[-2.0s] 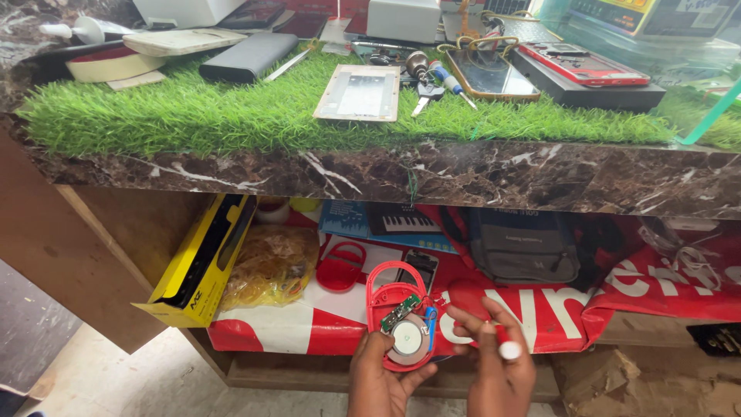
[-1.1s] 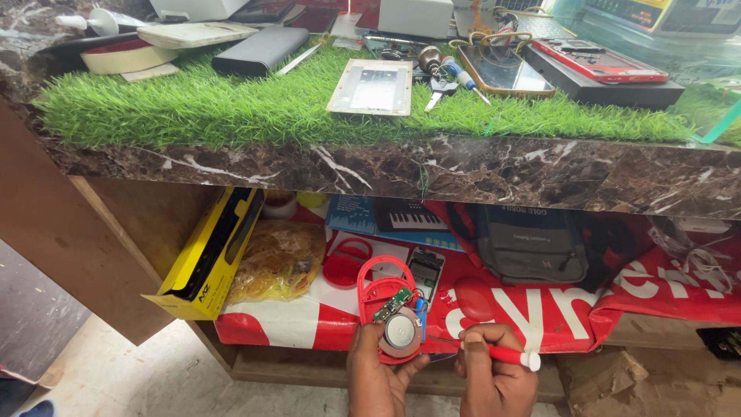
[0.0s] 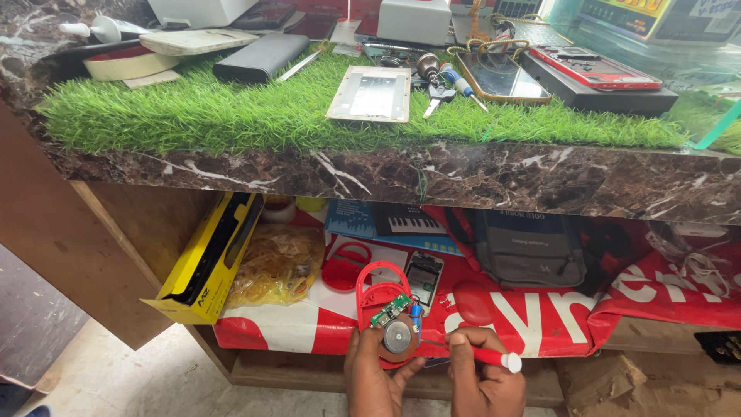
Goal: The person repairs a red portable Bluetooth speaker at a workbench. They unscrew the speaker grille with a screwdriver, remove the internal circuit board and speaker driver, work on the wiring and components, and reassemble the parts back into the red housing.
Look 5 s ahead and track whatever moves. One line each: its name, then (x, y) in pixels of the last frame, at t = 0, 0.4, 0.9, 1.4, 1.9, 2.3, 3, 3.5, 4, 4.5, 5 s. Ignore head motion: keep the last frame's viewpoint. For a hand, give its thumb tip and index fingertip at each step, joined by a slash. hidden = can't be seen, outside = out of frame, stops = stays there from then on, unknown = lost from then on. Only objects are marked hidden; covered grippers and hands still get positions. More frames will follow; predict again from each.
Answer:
red portable speaker: (388, 317) (390, 317) (386, 313) (381, 312) (381, 312) (383, 313) (390, 315) (388, 318) (402, 313) stops
red screwdriver with white cap: (477, 353) (467, 355) (456, 361) (458, 361) (451, 358) (452, 356) (453, 354) (473, 343) (476, 349) (462, 356) (457, 355)
left hand: (373, 322)/(383, 317) (376, 324)/(379, 318) (394, 326)/(384, 314) (390, 323)/(381, 310) (391, 322)/(383, 311) (392, 323)/(386, 312) (397, 327)/(394, 311) (382, 325)/(388, 312) (379, 327)/(405, 315) (380, 327)/(400, 312) (380, 325)/(400, 311)
right hand: (457, 337)/(450, 341) (447, 343)/(442, 341) (435, 352)/(433, 341) (438, 348)/(437, 337) (429, 348)/(429, 333) (429, 346)/(429, 331) (431, 343)/(430, 327) (453, 335)/(448, 320) (455, 341)/(450, 331) (438, 349)/(438, 348) (434, 348)/(435, 345)

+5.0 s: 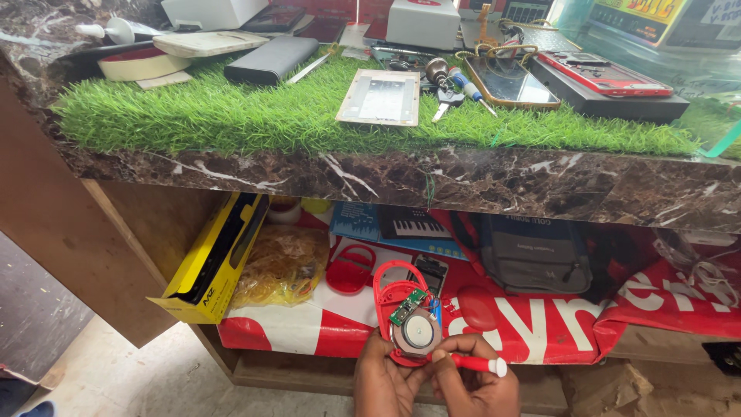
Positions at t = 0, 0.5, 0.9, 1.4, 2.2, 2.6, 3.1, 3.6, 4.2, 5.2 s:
red portable speaker: (408, 316) (406, 313) (402, 304) (401, 299) (413, 300) (411, 301) (415, 305) (415, 307) (418, 311) (427, 334)
red screwdriver with white cap: (461, 360) (459, 354) (487, 340) (521, 317) (481, 314) (481, 311) (483, 316) (484, 322) (512, 322) (495, 321)
left hand: (384, 328)/(404, 315) (385, 331)/(407, 316) (384, 327)/(407, 311) (388, 311)/(408, 305) (401, 307)/(423, 303) (403, 310)/(425, 304) (407, 307)/(429, 302) (406, 312)/(425, 307) (396, 304)/(422, 309) (411, 305)/(445, 330)
right hand: (438, 352)/(439, 349) (437, 349)/(437, 348) (459, 329)/(455, 326) (502, 300)/(493, 282) (464, 304)/(466, 293) (465, 302)/(458, 294) (468, 299)/(461, 294) (469, 308)/(462, 303) (489, 307)/(480, 304) (480, 313)/(470, 303)

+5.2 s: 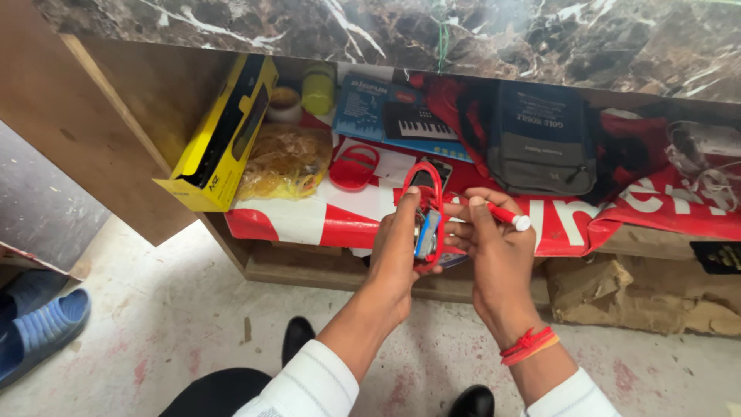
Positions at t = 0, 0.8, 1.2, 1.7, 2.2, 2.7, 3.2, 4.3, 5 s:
red portable speaker: (425, 220) (417, 217) (405, 211) stops
red screwdriver with white cap: (492, 210) (527, 207) (505, 220) (487, 231) (483, 231) stops
left hand: (411, 191)/(442, 218) (385, 190)/(438, 201) (366, 188)/(420, 192) (363, 187)/(410, 186) stops
right hand: (478, 202)/(469, 195) (534, 190)/(501, 195) (498, 207)/(491, 205) (469, 227)/(472, 222) (467, 225)/(468, 223) stops

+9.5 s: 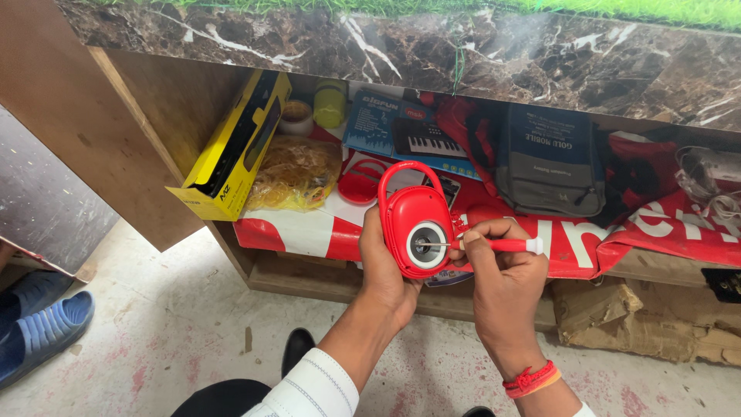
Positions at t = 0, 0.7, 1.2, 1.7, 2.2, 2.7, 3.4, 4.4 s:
right hand: (471, 231)/(467, 233) (470, 233)/(466, 234) (470, 233)/(467, 236) (468, 239)/(464, 242) (475, 238)/(471, 242) (485, 237)/(481, 241) (488, 228)/(484, 231) (486, 231)/(481, 233)

